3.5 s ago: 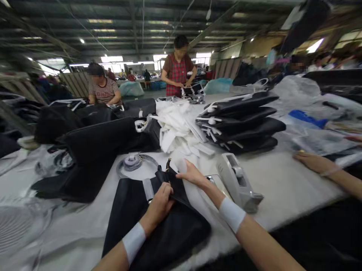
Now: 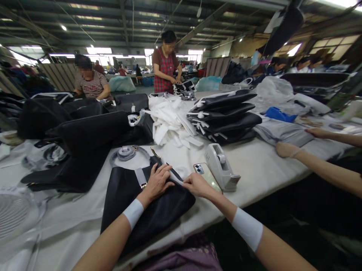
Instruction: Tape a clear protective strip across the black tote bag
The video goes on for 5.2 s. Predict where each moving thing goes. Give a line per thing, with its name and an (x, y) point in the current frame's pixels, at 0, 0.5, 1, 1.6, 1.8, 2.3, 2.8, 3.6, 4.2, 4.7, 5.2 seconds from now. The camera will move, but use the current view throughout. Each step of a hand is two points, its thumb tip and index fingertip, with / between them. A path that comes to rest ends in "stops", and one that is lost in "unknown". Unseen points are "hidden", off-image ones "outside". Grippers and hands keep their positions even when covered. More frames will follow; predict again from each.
black tote bag: (144, 205) (142, 203) (146, 203) (147, 203) (149, 203) (149, 204) (146, 200) (145, 203) (128, 203) (120, 200) (126, 200)
white foam insert: hidden hidden hidden hidden hidden hidden hidden (166, 154) (82, 212) (70, 213) (91, 190)
left hand: (173, 182)/(170, 178) (177, 183)/(173, 176) (178, 178)/(172, 171) (178, 167)/(173, 171) (176, 164)/(175, 166) (189, 195)/(179, 172) (188, 192)/(178, 171) (169, 187)/(163, 168) (80, 213)/(88, 205) (69, 217)/(81, 210) (88, 197)/(101, 194)
right hand: (182, 185)/(189, 191) (180, 192)/(181, 195) (184, 192)/(186, 191) (175, 182)/(172, 176) (173, 181)/(169, 179) (188, 158)/(185, 156) (186, 144)/(185, 146) (172, 185)/(175, 182) (100, 202)/(97, 198) (109, 196)/(116, 194) (116, 191)/(118, 195)

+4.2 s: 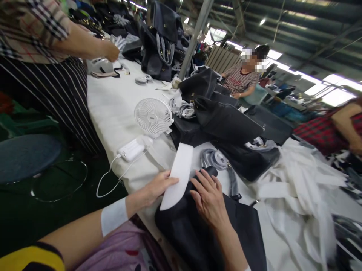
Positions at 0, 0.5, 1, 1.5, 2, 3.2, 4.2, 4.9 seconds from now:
black tote bag: (212, 230) (208, 216) (210, 222) (215, 227) (217, 230) (218, 229) (215, 227) (215, 230)
white foam insert: (178, 176) (176, 166) (194, 169) (196, 184) (196, 192) (198, 192) (188, 194) (180, 198)
left hand: (180, 178)/(181, 174) (177, 174)/(178, 173) (192, 175)/(191, 178) (188, 194)/(178, 192) (182, 208)/(175, 208) (202, 209)/(213, 204) (183, 201)/(175, 199) (171, 218)/(165, 220)
right hand: (193, 189)/(191, 181) (204, 199)/(204, 199) (209, 200)/(204, 202) (209, 201)/(205, 203) (204, 202)/(201, 203) (213, 201)/(207, 203) (200, 187)/(195, 186) (192, 184)/(189, 187)

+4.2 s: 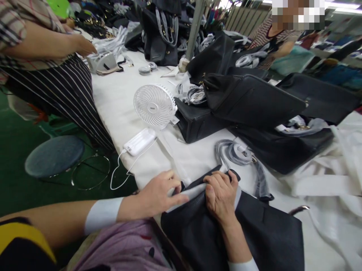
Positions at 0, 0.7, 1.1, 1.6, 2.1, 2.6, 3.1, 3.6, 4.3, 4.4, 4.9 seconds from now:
black tote bag: (229, 233) (229, 234) (230, 233) (228, 235) (228, 245) (225, 238) (213, 223) (217, 230) (215, 233) stops
white foam insert: (191, 193) (185, 197) (179, 198) (174, 201) (186, 189) (195, 186) (203, 183) stops
left hand: (188, 200)/(181, 197) (178, 216)/(171, 217) (175, 222)/(173, 211) (169, 211)/(165, 217) (200, 229)/(206, 199) (195, 221)/(203, 199) (195, 211)/(202, 189) outside outside outside outside
right hand: (210, 184)/(205, 182) (201, 180)/(199, 183) (195, 175)/(196, 179) (196, 175)/(194, 178) (205, 174)/(200, 164) (206, 228)/(215, 207) (218, 237)/(231, 219) (220, 239)/(230, 221) outside outside unknown

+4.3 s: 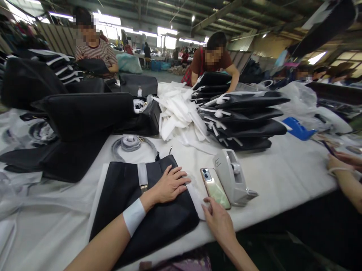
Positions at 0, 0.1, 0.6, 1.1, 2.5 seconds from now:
clear protective strip: (204, 205) (204, 201) (227, 176) (211, 167) (221, 180)
right hand: (204, 204)/(204, 201) (210, 201)/(208, 201) (275, 179)/(275, 181) (207, 165)/(207, 172) (194, 180)/(195, 183)

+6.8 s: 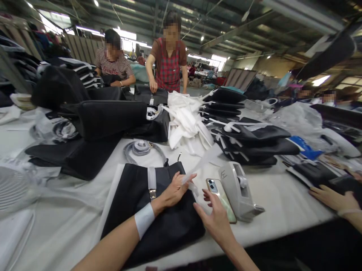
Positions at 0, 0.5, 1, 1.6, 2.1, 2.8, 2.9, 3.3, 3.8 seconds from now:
clear protective strip: (201, 164) (232, 199) (227, 199) (228, 197) (228, 192) (239, 192) (227, 190) (216, 165) (218, 183)
left hand: (188, 182)/(195, 177) (190, 188)/(188, 167) (191, 188)/(191, 170) (191, 189)/(193, 175) (192, 192)/(195, 178) (192, 193)/(195, 178) (192, 193)/(195, 178) (193, 191)/(196, 180) (194, 194)/(196, 186)
right hand: (198, 201)/(203, 189) (213, 184)/(212, 186) (201, 192)/(203, 188) (203, 194)/(205, 191) (226, 186)/(227, 188) (224, 190)/(242, 198) (211, 192)/(227, 200) (217, 166)/(215, 166) (213, 192)/(217, 175)

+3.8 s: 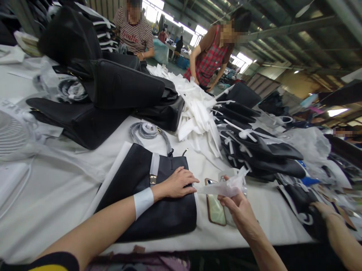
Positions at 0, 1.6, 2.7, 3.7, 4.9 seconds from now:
clear protective strip: (225, 187) (173, 187) (167, 194) (168, 200) (165, 188)
left hand: (195, 191)/(199, 183) (182, 157)/(185, 157) (137, 194)/(129, 195) (130, 193)/(140, 190) (108, 157)/(107, 163)
right hand: (219, 195)/(224, 179) (157, 182)/(157, 201) (146, 177)/(145, 197) (150, 196)/(147, 202) (116, 186)/(130, 183)

